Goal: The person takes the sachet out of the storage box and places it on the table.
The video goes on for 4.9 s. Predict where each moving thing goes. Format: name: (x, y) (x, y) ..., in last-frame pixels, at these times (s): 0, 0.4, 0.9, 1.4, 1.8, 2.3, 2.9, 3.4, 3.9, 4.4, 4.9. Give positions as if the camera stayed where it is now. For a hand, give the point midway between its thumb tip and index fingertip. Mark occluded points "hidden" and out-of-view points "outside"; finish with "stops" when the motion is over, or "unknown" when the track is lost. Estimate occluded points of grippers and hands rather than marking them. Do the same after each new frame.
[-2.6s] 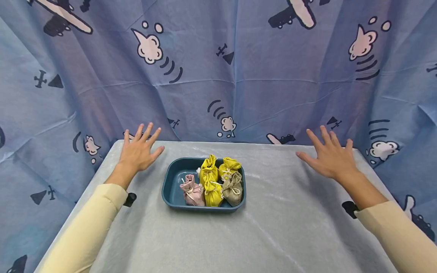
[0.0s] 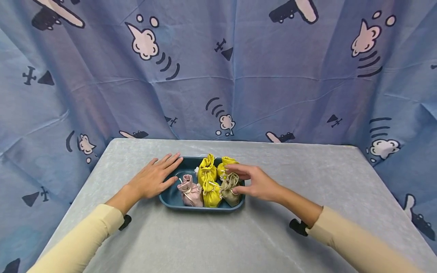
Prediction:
olive-brown drawstring sachet: (231, 191) (231, 191) (231, 192) (232, 190) (234, 184) (249, 175) (280, 173) (290, 173) (290, 173) (287, 170) (287, 170)
right hand: (235, 179) (234, 178) (234, 178) (234, 175) (239, 168) (255, 159) (287, 157) (298, 160) (301, 161) (289, 152) (262, 155)

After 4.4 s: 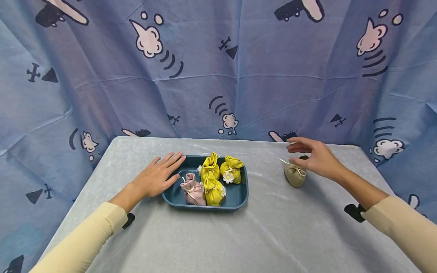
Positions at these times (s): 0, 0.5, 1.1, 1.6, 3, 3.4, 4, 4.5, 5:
yellow sachet with white flower: (232, 170) (232, 170) (232, 170) (232, 170) (229, 173) (229, 173) (231, 173) (234, 170) (245, 163)
right hand: (293, 151) (266, 154) (246, 158) (240, 158) (230, 168) (231, 167) (234, 164) (239, 160) (251, 151)

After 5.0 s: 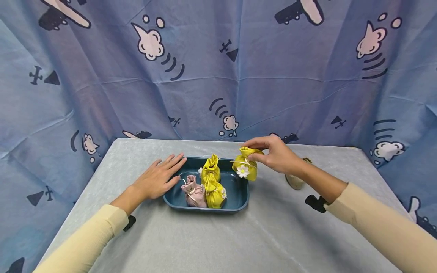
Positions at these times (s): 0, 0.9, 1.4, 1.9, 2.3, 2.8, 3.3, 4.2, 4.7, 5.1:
yellow sachet with white flower: (247, 165) (276, 166) (278, 169) stops
right hand: (252, 153) (280, 154) (283, 159) (282, 159) (270, 156) (244, 163) (229, 174) (214, 184) (213, 187) (217, 185)

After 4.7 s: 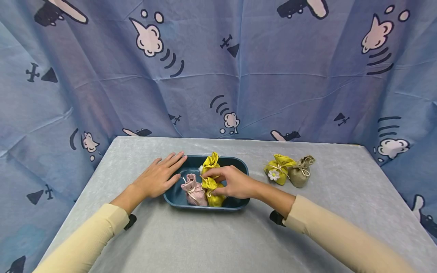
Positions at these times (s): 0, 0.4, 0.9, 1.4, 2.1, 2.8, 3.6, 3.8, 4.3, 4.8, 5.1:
yellow sachet with white flower: (215, 193) (216, 192) (218, 190) (224, 183) (240, 161) (256, 155) (255, 165) (254, 165) (253, 158) stops
right hand: (214, 185) (217, 183) (221, 179) (228, 170) (246, 149) (263, 144) (260, 155) (259, 155) (249, 152) (229, 155) (221, 158)

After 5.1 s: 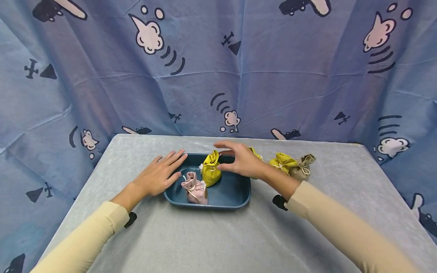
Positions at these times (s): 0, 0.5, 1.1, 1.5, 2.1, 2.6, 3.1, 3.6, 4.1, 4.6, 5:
yellow sachet with white flower: (211, 170) (211, 170) (212, 171) (213, 171) (216, 170) (233, 165) (257, 164) (277, 169) (286, 180) (295, 189) (296, 191)
right hand: (222, 157) (215, 159) (215, 164) (217, 164) (221, 161) (238, 153) (263, 152) (282, 156) (291, 167) (297, 178) (298, 178)

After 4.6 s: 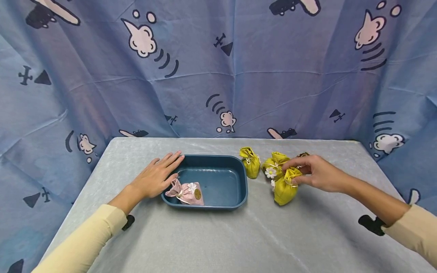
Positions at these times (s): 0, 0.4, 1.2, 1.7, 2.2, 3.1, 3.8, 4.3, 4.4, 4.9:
pink drawstring sachet: (187, 193) (187, 193) (187, 193) (187, 193) (187, 193) (187, 193) (187, 193) (187, 193) (173, 191) (171, 193)
right hand: (292, 176) (294, 177) (269, 166) (238, 168) (216, 173) (189, 186) (180, 191) (178, 195) stops

